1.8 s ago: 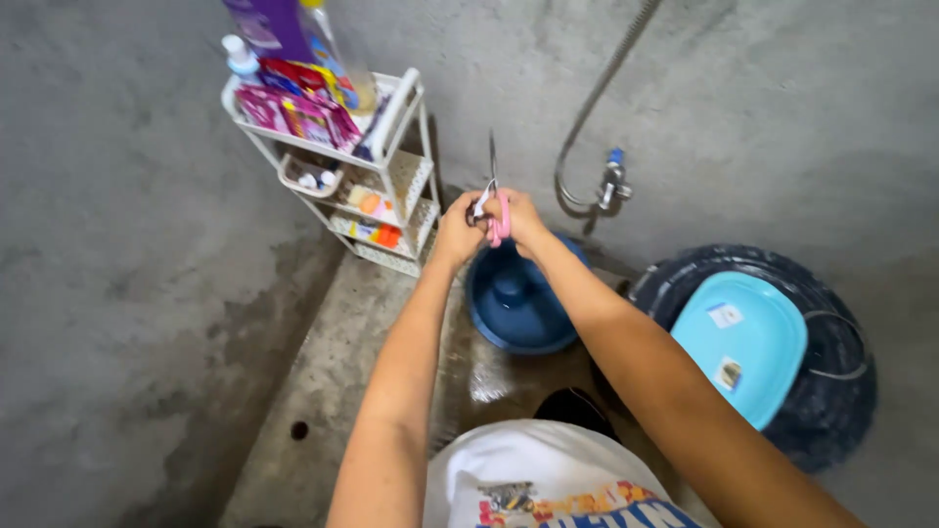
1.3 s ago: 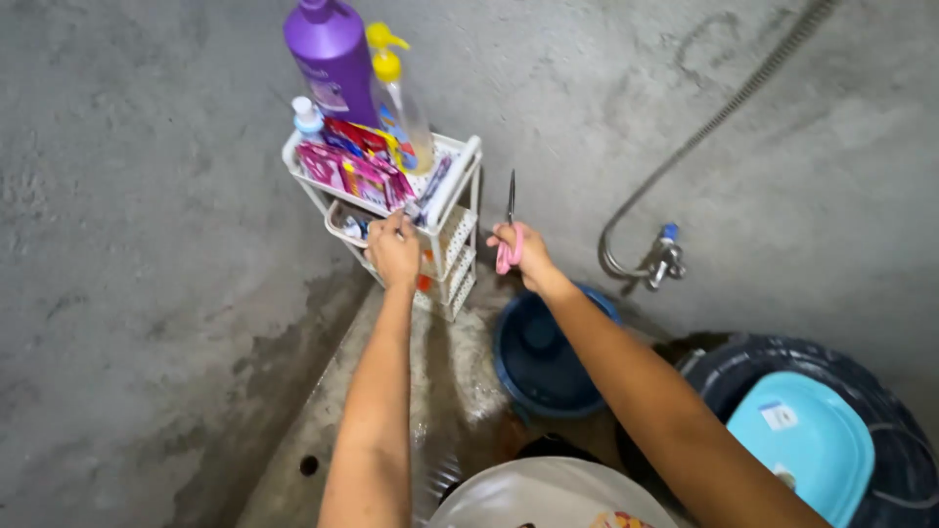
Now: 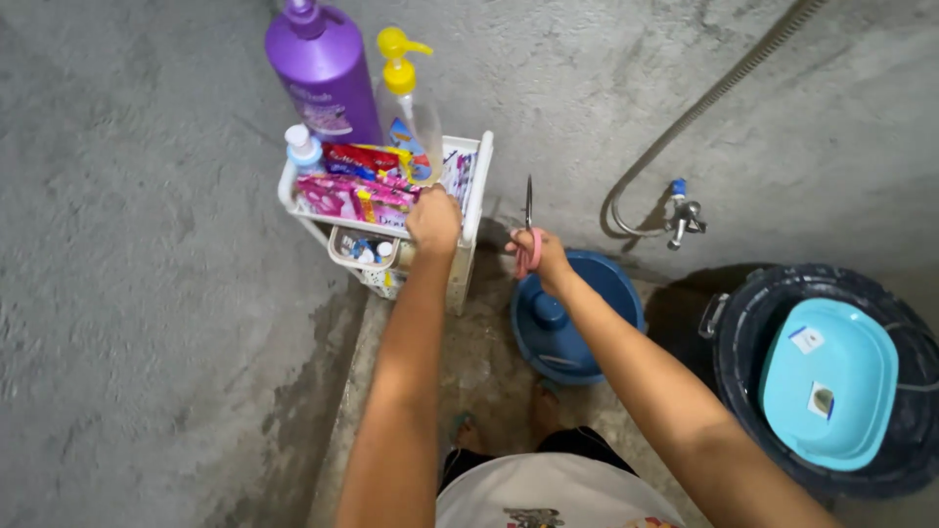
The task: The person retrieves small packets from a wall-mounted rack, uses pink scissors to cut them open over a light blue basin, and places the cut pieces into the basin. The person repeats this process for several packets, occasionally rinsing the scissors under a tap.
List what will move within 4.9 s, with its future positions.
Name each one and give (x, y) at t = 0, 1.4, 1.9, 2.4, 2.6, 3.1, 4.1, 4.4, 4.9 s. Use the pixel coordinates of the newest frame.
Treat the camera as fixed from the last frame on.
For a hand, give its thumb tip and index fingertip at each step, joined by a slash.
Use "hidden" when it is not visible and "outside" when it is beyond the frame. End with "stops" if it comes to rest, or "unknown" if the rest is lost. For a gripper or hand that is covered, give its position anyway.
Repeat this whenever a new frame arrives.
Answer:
pink-handled scissors: (528, 232) (909, 328) outside outside outside outside outside outside outside
white and blue sachet strip: (456, 176) (834, 305) (900, 321) (909, 326) (906, 324) (909, 324) (893, 328) stops
left hand: (447, 199)/(442, 200) (837, 297)/(819, 283) (928, 322)/(916, 309) outside outside outside (937, 340)/(922, 290) (937, 343)/(915, 286) (937, 348)/(921, 288)
right hand: (511, 230)/(508, 243) (872, 317)/(868, 313) outside outside outside outside outside/(921, 393) outside/(932, 387) outside/(923, 393)

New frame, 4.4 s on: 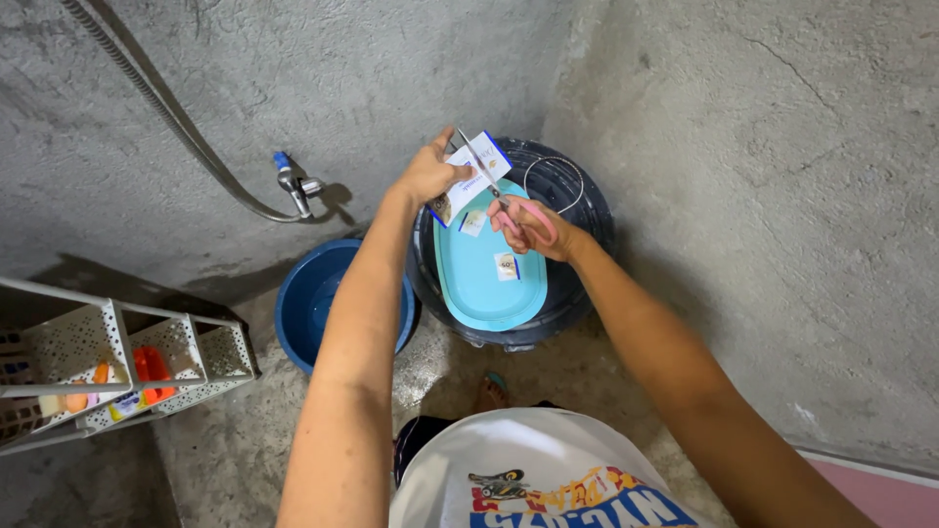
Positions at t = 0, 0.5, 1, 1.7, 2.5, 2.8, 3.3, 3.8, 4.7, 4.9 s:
pink-handled scissors: (503, 202) (504, 205) (503, 207) (504, 207) (498, 206) (503, 206) (506, 211) (505, 212) (520, 184) (503, 194)
white and blue sachet strip: (469, 177) (469, 179) (471, 185) (459, 180) (459, 199) (466, 200) (469, 210) (471, 219) (469, 188) (437, 158)
left hand: (479, 174)/(455, 133) (479, 178)/(457, 133) (489, 186)/(456, 140) (465, 167)/(465, 169) (471, 179)/(469, 183) (482, 184)/(479, 189) (488, 193)/(485, 197) (492, 204)/(490, 203) (465, 186)/(460, 174) (433, 160)/(428, 151)
right hand: (507, 201)/(491, 213) (509, 208)/(496, 219) (508, 210)/(495, 220) (507, 214)/(491, 218) (497, 216)/(486, 221) (502, 213)/(493, 227) (501, 219)/(497, 230) (506, 220)/(502, 236) (496, 199)/(503, 190) (488, 219)/(491, 209)

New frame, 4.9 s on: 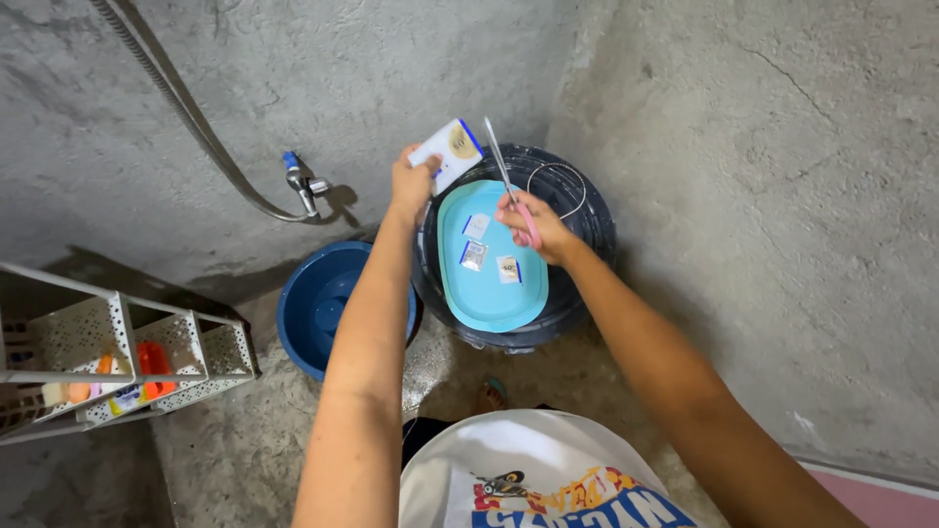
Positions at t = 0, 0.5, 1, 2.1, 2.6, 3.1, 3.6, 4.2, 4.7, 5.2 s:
pink-handled scissors: (511, 192) (494, 206) (496, 198) (494, 200) (500, 196) (503, 195) (503, 200) (500, 301) (484, 318) (488, 313)
white and blue sachet strip: (446, 155) (451, 146) (462, 153) (461, 155) (478, 168) (480, 179) (480, 195) (453, 284) (457, 311) (459, 307)
left hand: (442, 158)/(436, 149) (445, 144)/(440, 140) (461, 148)/(457, 143) (462, 151)/(459, 147) (481, 167)/(476, 161) (492, 178)/(484, 172) (494, 195)/(488, 189) (460, 288)/(456, 284) (455, 311)/(450, 305) (455, 311)/(450, 299)
right hand: (495, 216)/(498, 207) (481, 214)/(478, 219) (492, 200)/(480, 209) (489, 206)/(482, 214) (494, 198)/(485, 210) (497, 200)/(489, 211) (498, 209)/(494, 221) (491, 337)/(505, 311) (492, 343)/(494, 346) (510, 296)/(506, 266)

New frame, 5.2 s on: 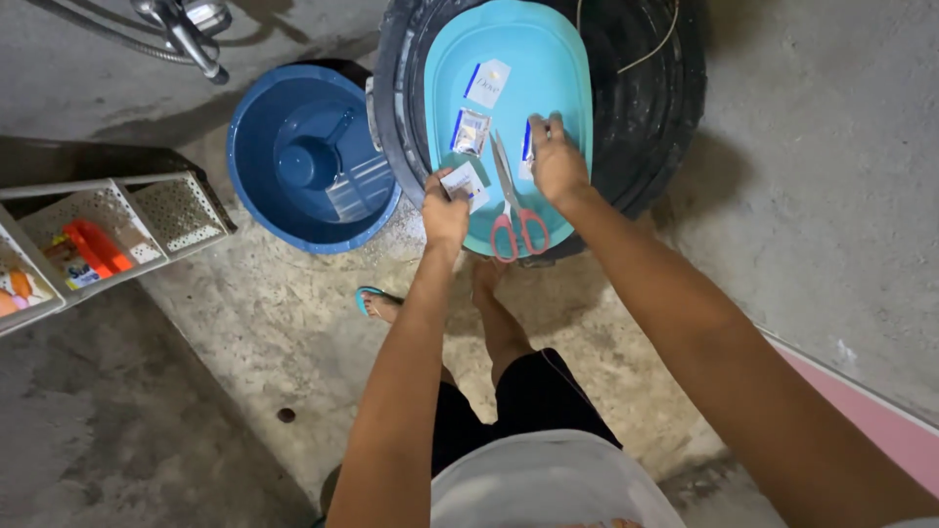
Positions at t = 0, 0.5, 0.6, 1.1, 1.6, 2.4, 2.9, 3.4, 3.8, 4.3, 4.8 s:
white and blue sachet strip: (465, 183) (453, 181) (454, 176) (338, 199) (8, 420) outside outside outside outside outside outside
small white and gold sachet: (528, 144) (534, 135) (522, 145) (263, 224) outside outside hidden hidden hidden hidden outside
left hand: (459, 190)/(451, 170) (448, 178)/(448, 167) (448, 172)/(451, 162) (320, 173)/(294, 155) outside outside outside outside outside outside outside
right hand: (537, 165)/(534, 118) (529, 140)/(536, 112) (511, 137)/(515, 119) (300, 190)/(291, 162) outside outside outside outside outside outside outside

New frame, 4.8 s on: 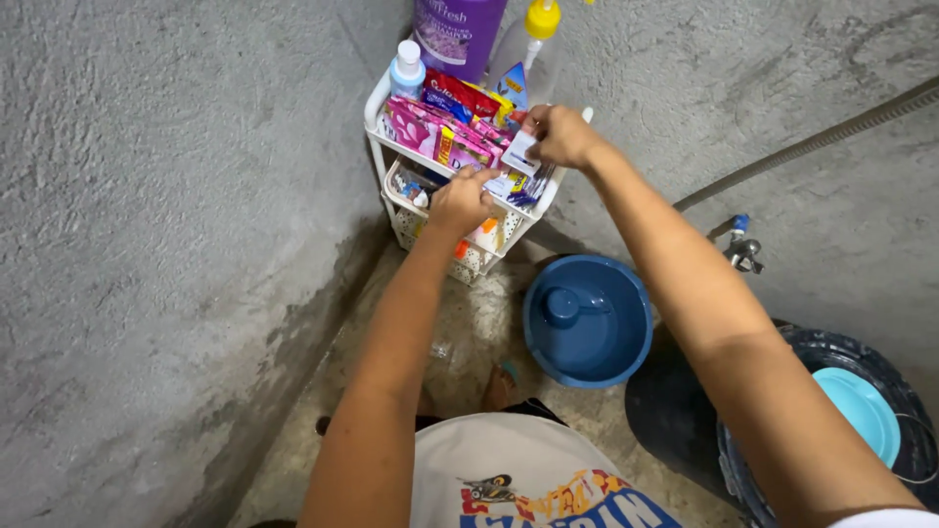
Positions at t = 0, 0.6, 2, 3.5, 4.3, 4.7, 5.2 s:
white and blue sachet strip: (502, 185) (507, 182) (538, 205) hidden hidden hidden hidden
small white and blue sachet: hidden hidden hidden (753, 397) (742, 393) (806, 388) (814, 306)
left hand: (483, 194)/(498, 176) (484, 198)/(503, 178) (510, 211)/(516, 212) (736, 418)/(745, 414) (736, 410)/(743, 404) (782, 375)/(777, 362) (778, 298)/(768, 287)
right hand: (528, 159)/(525, 138) (526, 158)/(525, 147) (548, 149)/(548, 153) (755, 431)/(753, 412) (728, 404)/(739, 387) (800, 400)/(793, 393) (813, 309)/(811, 300)

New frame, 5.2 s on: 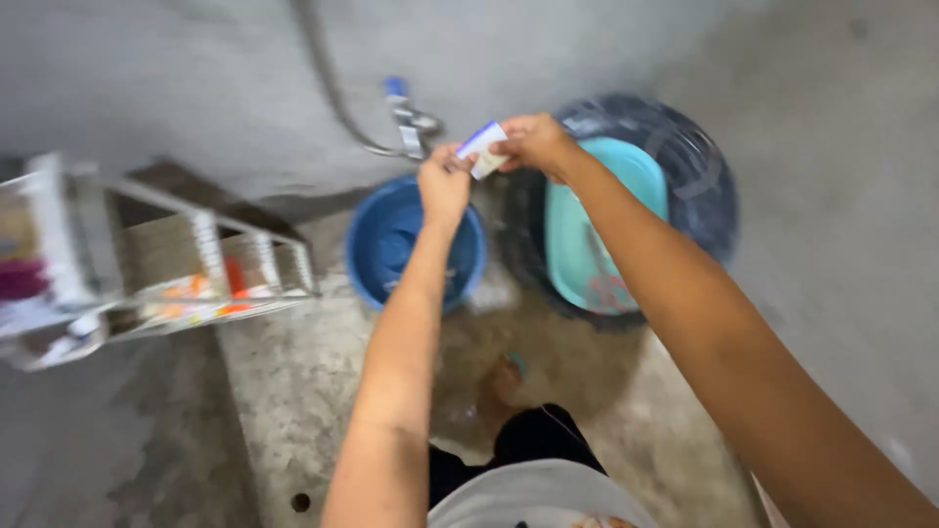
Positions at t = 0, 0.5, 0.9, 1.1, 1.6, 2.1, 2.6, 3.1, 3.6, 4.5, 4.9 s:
small white and blue sachet: (483, 150) (262, 189) (169, 252) (169, 257) (174, 279) (169, 270) (173, 263) stops
left hand: (473, 153)/(463, 148) (251, 244)/(257, 240) (163, 326)/(161, 293) (174, 320)/(155, 286) (164, 326)/(145, 291) (158, 322)/(142, 285) (156, 303)/(147, 265) (206, 229)/(182, 207) (173, 215)/(177, 210) (202, 204)/(198, 202) (202, 197)/(201, 196)
right hand: (489, 148)/(489, 136) (274, 183)/(260, 160) (168, 244)/(158, 236) (164, 250)/(157, 241) (166, 271)/(166, 276) (158, 266)/(159, 263) (171, 229)/(167, 229) (218, 180)/(212, 183) (229, 181)/(223, 186) (226, 197)/(227, 201) (234, 197)/(233, 201)

